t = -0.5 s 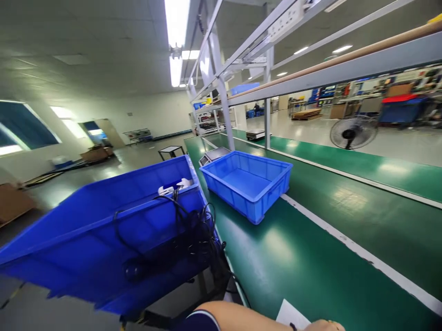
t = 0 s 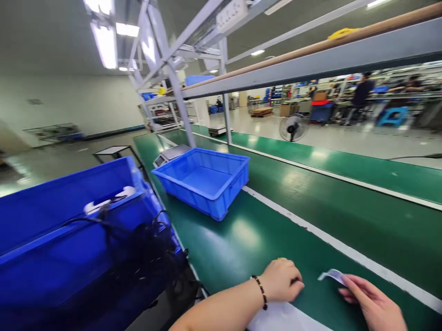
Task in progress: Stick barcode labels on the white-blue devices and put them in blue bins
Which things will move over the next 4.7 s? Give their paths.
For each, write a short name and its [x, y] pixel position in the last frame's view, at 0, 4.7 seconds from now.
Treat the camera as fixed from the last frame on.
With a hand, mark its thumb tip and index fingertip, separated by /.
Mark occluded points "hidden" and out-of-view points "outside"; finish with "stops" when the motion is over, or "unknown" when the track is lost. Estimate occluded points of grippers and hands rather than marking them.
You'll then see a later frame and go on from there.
barcode label: [334, 276] [263, 283]
left hand: [304, 291]/[303, 288] [241, 308]/[232, 268]
right hand: [346, 280]/[345, 281] [276, 282]/[282, 283]

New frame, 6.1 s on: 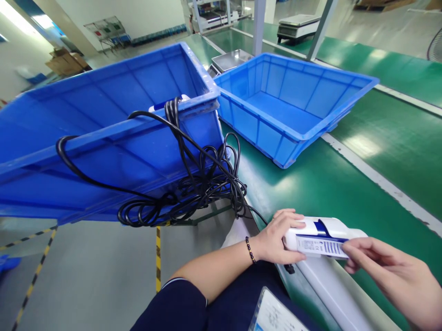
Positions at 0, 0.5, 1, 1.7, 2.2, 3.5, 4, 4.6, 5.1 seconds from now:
white-blue corded device: [323, 237] [324, 237] [324, 237] [324, 237] [324, 237] [322, 236] [313, 236] [320, 237] [320, 237]
left hand: [309, 264]/[306, 228] [309, 264]/[305, 228] [309, 264]/[306, 229] [309, 263]/[306, 228] [309, 263]/[307, 228] [313, 262]/[307, 226] [307, 258]/[306, 225] [293, 244]/[302, 228] [293, 238]/[303, 228]
right hand: [345, 251]/[347, 256] [345, 249]/[345, 253] [346, 248]/[346, 254] [346, 249]/[347, 255] [344, 248]/[344, 253] [347, 240]/[348, 220] [323, 214]/[325, 200] [354, 227]/[341, 215] [355, 227]/[342, 219]

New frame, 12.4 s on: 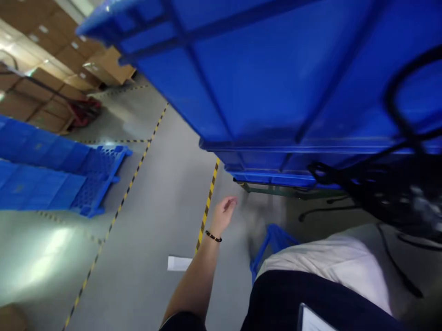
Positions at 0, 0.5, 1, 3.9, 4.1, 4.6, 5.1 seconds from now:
white label backing sheet: [180, 264] [180, 264] hidden [201, 318] outside outside hidden
left hand: [237, 201]/[239, 199] [263, 216]/[265, 213] unknown

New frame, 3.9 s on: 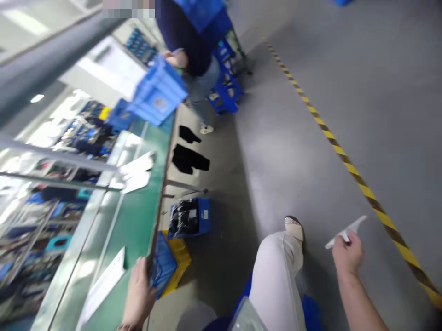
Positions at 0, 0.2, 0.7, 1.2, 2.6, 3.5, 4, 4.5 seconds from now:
white label backing sheet: [347, 232] [294, 196] outside outside outside outside outside outside
right hand: [339, 230]/[345, 229] [266, 222]/[267, 213] outside outside outside outside outside outside

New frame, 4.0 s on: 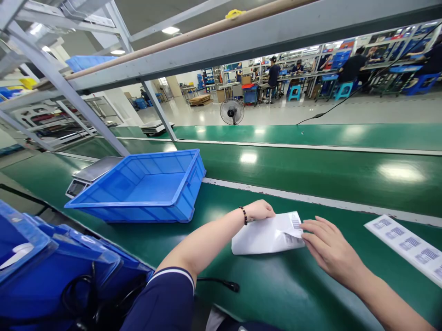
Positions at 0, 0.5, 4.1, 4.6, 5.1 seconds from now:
white label backing sheet: [267, 235] [276, 235] hidden hidden hidden
barcode label: [295, 234] [380, 228] hidden hidden outside
barcode label: [288, 236] [302, 238] hidden hidden outside
left hand: [275, 216]/[273, 219] [283, 221]/[278, 223] [314, 257]/[309, 241] [307, 219]/[300, 205] outside
right hand: [307, 241]/[299, 241] [387, 258]/[396, 233] unknown

